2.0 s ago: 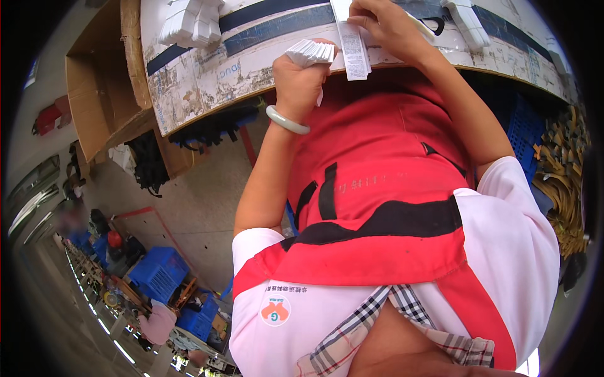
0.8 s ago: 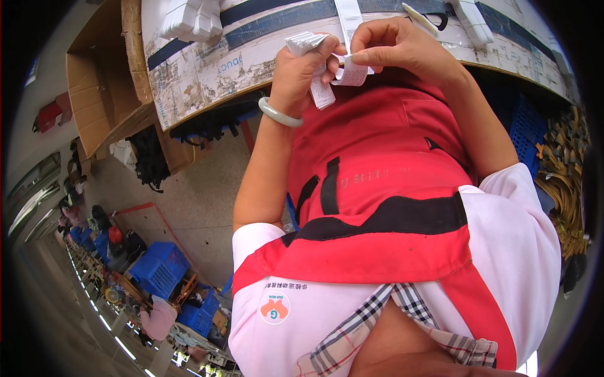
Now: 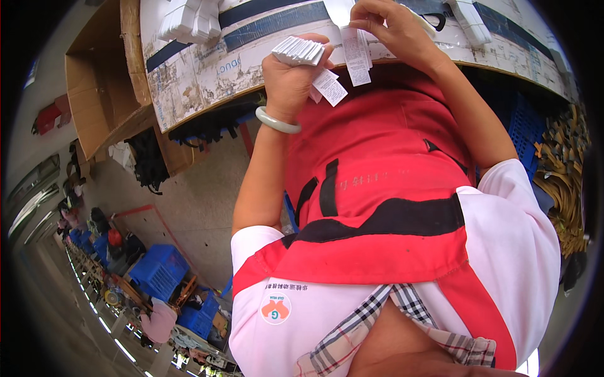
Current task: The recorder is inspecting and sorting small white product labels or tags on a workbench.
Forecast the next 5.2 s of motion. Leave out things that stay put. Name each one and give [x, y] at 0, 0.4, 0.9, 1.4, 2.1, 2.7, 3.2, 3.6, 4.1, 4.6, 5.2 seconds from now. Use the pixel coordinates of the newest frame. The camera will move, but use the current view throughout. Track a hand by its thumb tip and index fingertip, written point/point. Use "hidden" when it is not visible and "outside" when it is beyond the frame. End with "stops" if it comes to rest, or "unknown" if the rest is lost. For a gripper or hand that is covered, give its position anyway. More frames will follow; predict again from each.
bundle of folded white labels: [301, 53] [305, 52] [309, 55] [298, 55] [336, 95] [332, 107] [332, 107] [332, 111] [334, 112] stops
white printed label: [355, 49] [341, 58] [345, 59] [364, 84] [352, 102] hidden hidden hidden hidden hidden hidden
left hand: [329, 50]/[326, 38] [330, 52]/[327, 40] [329, 55]/[330, 44] [325, 48]/[327, 46] [302, 65]/[347, 67] [297, 78]/[345, 82] [300, 80]/[345, 89] [300, 83]/[346, 92] [302, 86]/[348, 91] [299, 87]/[348, 92] [304, 88]/[348, 99]
right hand: [356, 25]/[361, 22] [352, 40]/[350, 31] [352, 46]/[348, 37] [362, 68]/[364, 69] [337, 67]/[335, 64] [332, 81]/[331, 76] [335, 85]/[336, 80] [334, 90]/[336, 85] [333, 91]/[336, 83] [337, 90]/[338, 85] [340, 88]/[343, 83]

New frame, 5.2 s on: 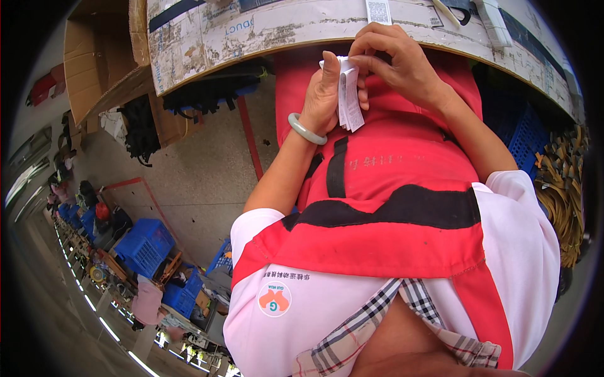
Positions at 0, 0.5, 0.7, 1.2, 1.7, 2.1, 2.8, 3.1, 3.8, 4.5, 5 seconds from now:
bundle of folded white labels: [347, 89] [347, 90] [345, 90] [339, 72] [335, 73] [337, 76] [346, 66] [332, 43] [338, 17] [334, 26] [347, 37]
white printed label: hidden hidden hidden hidden hidden hidden hidden hidden [379, 14] [367, 40] [357, 66]
left hand: [320, 54]/[363, 74] [323, 52]/[360, 74] [325, 54]/[360, 75] [355, 70]/[358, 73] [356, 75]/[356, 74] [360, 77]/[361, 83] [373, 74]/[371, 73] [351, 46]/[355, 36] [355, 24]/[360, 17] [354, 33]/[360, 18] [364, 29]/[374, 35]
right hand: [358, 59]/[361, 55] [358, 69]/[360, 64] [359, 66]/[362, 62] [354, 76]/[343, 56] [355, 74]/[344, 56] [354, 71]/[352, 59] [443, 6]/outside [440, 5]/outside outside [381, 24]/[377, 20] [373, 28]/[368, 29]

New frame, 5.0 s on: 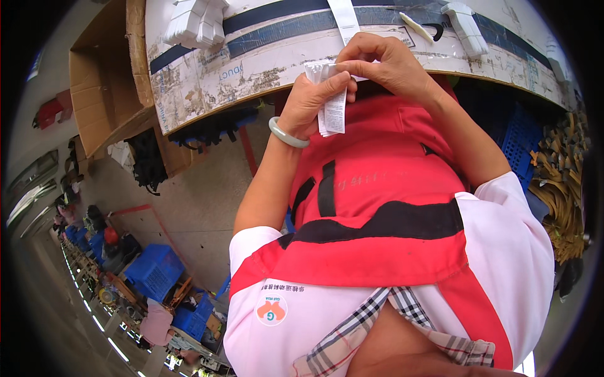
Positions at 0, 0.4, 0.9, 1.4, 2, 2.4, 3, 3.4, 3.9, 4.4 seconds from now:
bundle of folded white labels: [324, 77] [312, 63] [314, 66] [316, 70] [318, 74] [312, 74] [321, 70] [313, 64] [315, 68] [320, 74]
white printed label: hidden [357, 47] [345, 78] [348, 80] [349, 83] [357, 108] hidden hidden hidden hidden
white printed label: hidden hidden hidden hidden hidden hidden [355, 45] [343, 74] [346, 79] [349, 86]
left hand: [338, 69]/[349, 71] [334, 71]/[331, 60] [334, 75]/[338, 57] [335, 78]/[340, 62] [338, 81]/[342, 65] [331, 68]/[340, 69] [344, 76]/[342, 68] [332, 69]/[335, 54] [336, 74]/[338, 62] [340, 76]/[340, 66]
right hand: [345, 66]/[342, 67] [356, 26]/[353, 18] [359, 59]/[352, 50] [359, 64]/[353, 58] [359, 66]/[352, 62] [361, 86]/[361, 88] [352, 28]/[354, 23] [355, 56]/[350, 48] [357, 62]/[352, 55] [357, 66]/[354, 62]

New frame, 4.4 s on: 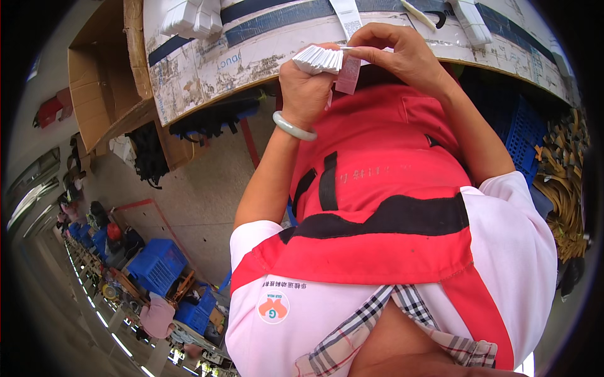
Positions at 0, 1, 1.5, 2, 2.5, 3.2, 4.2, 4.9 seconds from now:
bundle of folded white labels: [318, 60] [308, 50] [309, 49] [316, 49] [315, 55] [314, 60] [308, 54] [320, 2]
white printed label: hidden [353, 32] [354, 33] [344, 50] [346, 51] [344, 67] hidden hidden
left hand: [339, 63]/[339, 52] [327, 55]/[331, 42] [327, 56]/[331, 41] [326, 45]/[327, 28] [331, 59]/[336, 42] [332, 64]/[336, 52] [335, 55]/[334, 48] [325, 7]/[324, 3]
right hand: [356, 52]/[353, 48] [351, 16]/[353, 11] [351, 12]/[355, 9] [352, 26]/[356, 21] [357, 45]/[348, 38] [352, 50]/[346, 45] [347, 9]/[348, 4] outside

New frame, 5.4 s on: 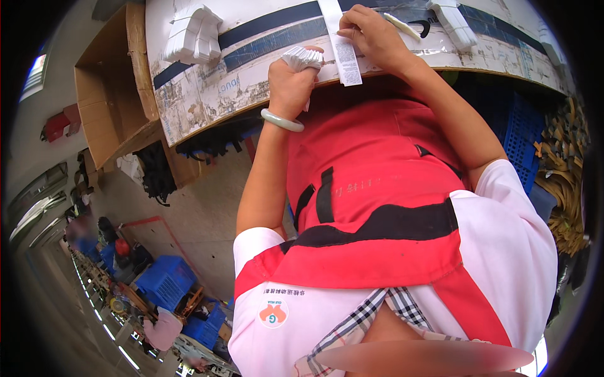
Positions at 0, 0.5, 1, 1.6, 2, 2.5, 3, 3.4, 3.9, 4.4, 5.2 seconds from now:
bundle of folded white labels: [303, 59] [307, 64] [306, 73] [302, 75] [317, 82] [305, 69] [308, 67] [308, 69] [316, 79] [307, 67] [305, 71]
white printed label: [343, 50] [345, 64] [337, 81] [349, 100] hidden hidden hidden hidden hidden hidden hidden
white printed label: hidden hidden hidden hidden [346, 53] [343, 65] [341, 79] [338, 75] hidden hidden hidden
white printed label: hidden hidden hidden hidden hidden hidden hidden hidden [347, 60] [339, 73] [335, 78]
left hand: [317, 62]/[322, 54] [328, 64]/[321, 46] [323, 79]/[327, 63] [327, 74]/[331, 73] [334, 80]/[340, 75] [324, 64]/[320, 49] [325, 76]/[327, 60] [325, 73]/[328, 61] [331, 75]/[339, 70] [323, 66]/[321, 50] [321, 76]/[325, 60]
right hand: [344, 32]/[347, 27] [346, 42]/[351, 38] [343, 64]/[339, 56] [345, 81]/[344, 81] [342, 42]/[341, 38] [346, 38]/[349, 34] [346, 58]/[341, 50] [344, 61]/[342, 58] [338, 47]/[337, 44] [344, 43]/[348, 38] [342, 62]/[339, 59]

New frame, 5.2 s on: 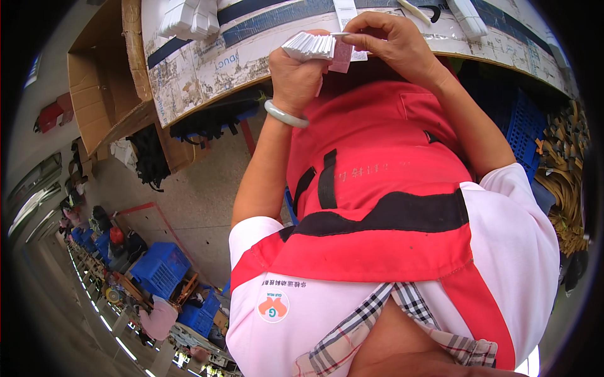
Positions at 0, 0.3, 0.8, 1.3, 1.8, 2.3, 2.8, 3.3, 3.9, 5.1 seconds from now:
bundle of folded white labels: [310, 46] [306, 47] [323, 53] [313, 39] [308, 44] [310, 45] [308, 47] [308, 50] [321, 55] [309, 48]
white printed label: [341, 55] [351, 73] hidden hidden hidden hidden hidden hidden hidden hidden
white printed label: hidden hidden [351, 28] [341, 53] [341, 45] [342, 60] [340, 55] [349, 79] hidden hidden
white printed label: hidden hidden hidden hidden hidden hidden hidden hidden [352, 32] [345, 47]
left hand: [326, 52]/[331, 35] [330, 44]/[334, 44] [340, 48]/[345, 44] [329, 40]/[328, 21] [325, 49]/[329, 33] [327, 52]/[332, 37] [332, 45]/[332, 36] [331, 43]/[338, 43] [345, 53]/[347, 48] [330, 50]/[334, 37]
right hand: [350, 38]/[346, 35] [353, 49]/[351, 51] [351, 9]/[353, 5] [353, 24]/[358, 20] [347, 38]/[347, 32] [348, 38]/[345, 37] [351, 36]/[346, 36] [350, 57]/[350, 60] [351, 9]/[355, 6] [354, 39]/[350, 35]

